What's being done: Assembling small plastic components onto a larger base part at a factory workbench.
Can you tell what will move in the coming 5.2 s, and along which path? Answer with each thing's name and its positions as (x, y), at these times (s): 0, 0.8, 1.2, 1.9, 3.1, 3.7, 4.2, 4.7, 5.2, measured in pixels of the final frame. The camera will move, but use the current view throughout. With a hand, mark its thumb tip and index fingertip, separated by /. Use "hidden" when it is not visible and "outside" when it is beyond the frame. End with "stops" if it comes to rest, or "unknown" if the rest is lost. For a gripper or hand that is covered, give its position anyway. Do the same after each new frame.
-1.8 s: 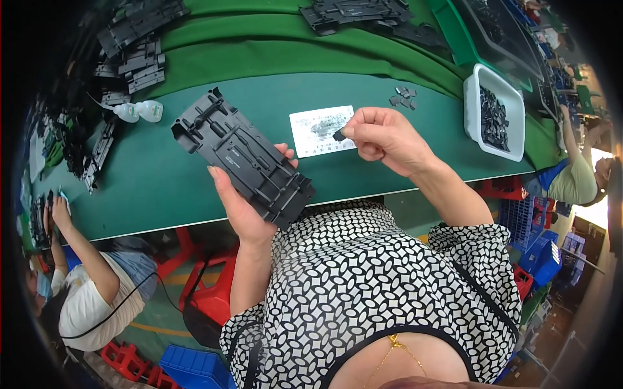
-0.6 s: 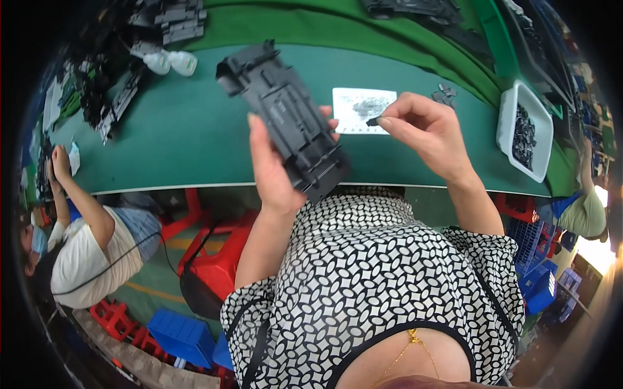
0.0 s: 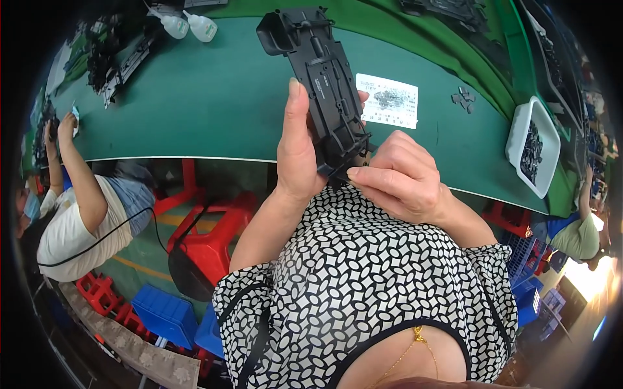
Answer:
black plastic toy car chassis: (322, 92) (333, 92) (336, 91) (337, 93) (296, 94) (305, 97) (308, 98) (315, 101) (305, 89)
left hand: (282, 85)/(349, 84) (295, 85)/(358, 89) (305, 84)/(361, 94) (308, 93)/(361, 97) (279, 142)/(300, 65) (286, 147)/(306, 72) (285, 150)/(309, 75) (294, 153)/(317, 78) (294, 153)/(309, 77)
right hand: (359, 181)/(356, 173) (363, 185)/(357, 177) (365, 187)/(356, 178) (370, 194)/(355, 181) (353, 176)/(348, 186) (348, 177)/(344, 189) stops

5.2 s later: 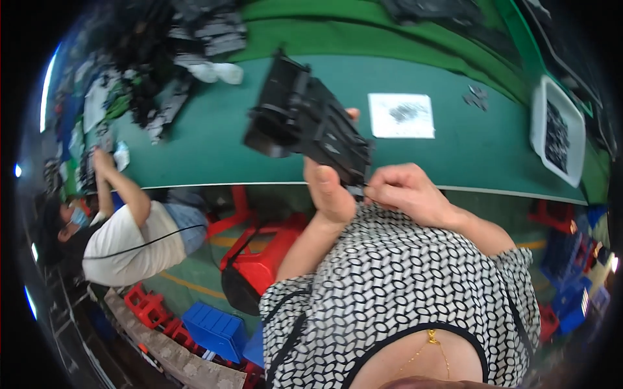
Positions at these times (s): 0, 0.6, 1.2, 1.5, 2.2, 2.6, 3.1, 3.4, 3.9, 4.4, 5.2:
black plastic toy car chassis: (313, 122) outside outside hidden hidden hidden hidden hidden hidden hidden hidden
black plastic toy car chassis: hidden (429, 11) (429, 11) (429, 11) (432, 10) (399, 117) (324, 128) (313, 134) stops
small black plastic tab: hidden hidden hidden hidden hidden hidden hidden hidden (464, 101) (456, 113) (401, 113)
left hand: (307, 174)/(320, 108) (193, 18)/(156, 9) outside outside (402, 44)/outside (342, 142)/(306, 91) (255, 154)/(323, 95) (258, 153)/(305, 104) unknown
right hand: (369, 194)/(370, 205) (465, 158)/(465, 151) (463, 156)/(466, 150) (460, 158)/(462, 151) (469, 157)/(474, 150) (462, 130)/(458, 130) (419, 159)/(412, 146) (471, 110)/(472, 103) (471, 104)/(470, 98) (465, 109)/(458, 110) (413, 119)/(409, 113)

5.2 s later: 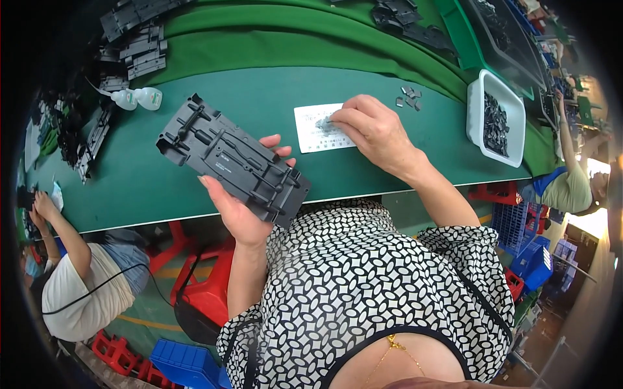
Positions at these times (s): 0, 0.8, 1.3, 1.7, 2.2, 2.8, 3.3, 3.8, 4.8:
small black plastic tab: (330, 121) (334, 130) (335, 117) (335, 127) (341, 117) (335, 171) (323, 197) stops
right hand: (344, 125)/(339, 120) (348, 130)/(340, 127) (346, 119)/(347, 116) (346, 132)/(347, 129) (351, 117)/(353, 113) (347, 175)/(347, 165) (346, 204)/(338, 197) stops

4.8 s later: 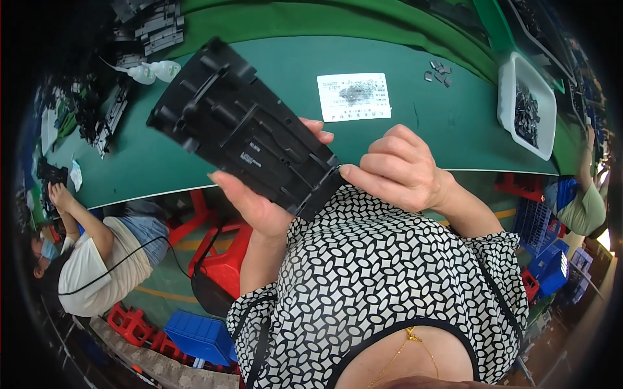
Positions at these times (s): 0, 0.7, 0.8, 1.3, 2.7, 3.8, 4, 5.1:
black plastic toy car chassis: (251, 136) (245, 168) (246, 167) (240, 160) (250, 131) (253, 126) (253, 125) hidden
small black plastic tab: (337, 169) (335, 168) (335, 167) (329, 168) (316, 156) (323, 156) (324, 156) hidden
small black plastic tab: hidden hidden hidden hidden (435, 68) (368, 96) (359, 93) (359, 97)
left hand: (200, 182)/(279, 110) (206, 233)/(264, 125) (204, 229)/(262, 125) (196, 216)/(261, 123) (208, 154)/(251, 107) (211, 151)/(265, 105) (214, 149)/(268, 105) unknown
right hand: (364, 178)/(357, 169) (343, 173)/(347, 193) (343, 173)/(345, 193) (341, 177)/(338, 192) (442, 72)/(436, 63) (383, 96)/(376, 85) (371, 92)/(366, 84) (375, 102)/(365, 94)

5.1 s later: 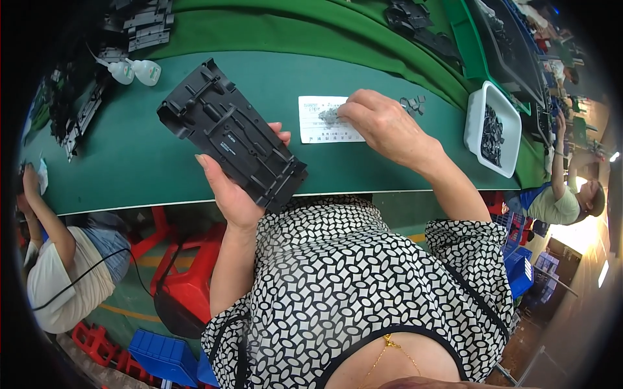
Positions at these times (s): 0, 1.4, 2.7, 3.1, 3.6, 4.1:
black plastic toy car chassis: hidden (237, 136) (258, 130) (265, 126) (268, 125) (271, 124)
small black plastic tab: hidden (307, 173) (327, 168) (330, 174) stops
small black plastic tab: (339, 117) (334, 118) (310, 204) (301, 210) stops
right hand: (354, 122)/(346, 114) (348, 123)/(346, 117) (326, 203)/(321, 197) (325, 209)/(314, 208) (331, 216)/(318, 208) (335, 215)/(316, 208)

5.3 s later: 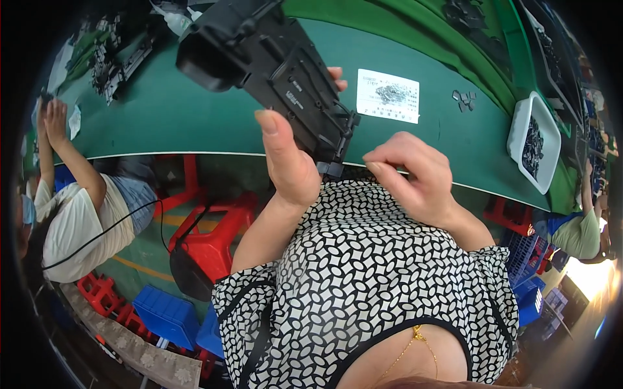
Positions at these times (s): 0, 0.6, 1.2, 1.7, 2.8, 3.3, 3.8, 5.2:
black plastic toy car chassis: (282, 80) (301, 92) (292, 80) outside hidden hidden hidden hidden
black plastic toy car chassis: hidden hidden hidden outside outside outside outside (359, 102)
small black plastic tab: (355, 119) (372, 122) (363, 116) hidden hidden hidden hidden hidden
left hand: (242, 119)/(305, 61) (277, 151)/(315, 68) (271, 140)/(307, 67) outside unknown
right hand: (371, 170)/(371, 157) (352, 178)/(349, 188) (344, 172)/(340, 185) (446, 160)/(449, 151) (437, 159)/(443, 149) (434, 159)/(440, 151) (436, 161)/(441, 154) (419, 131)/(423, 111)

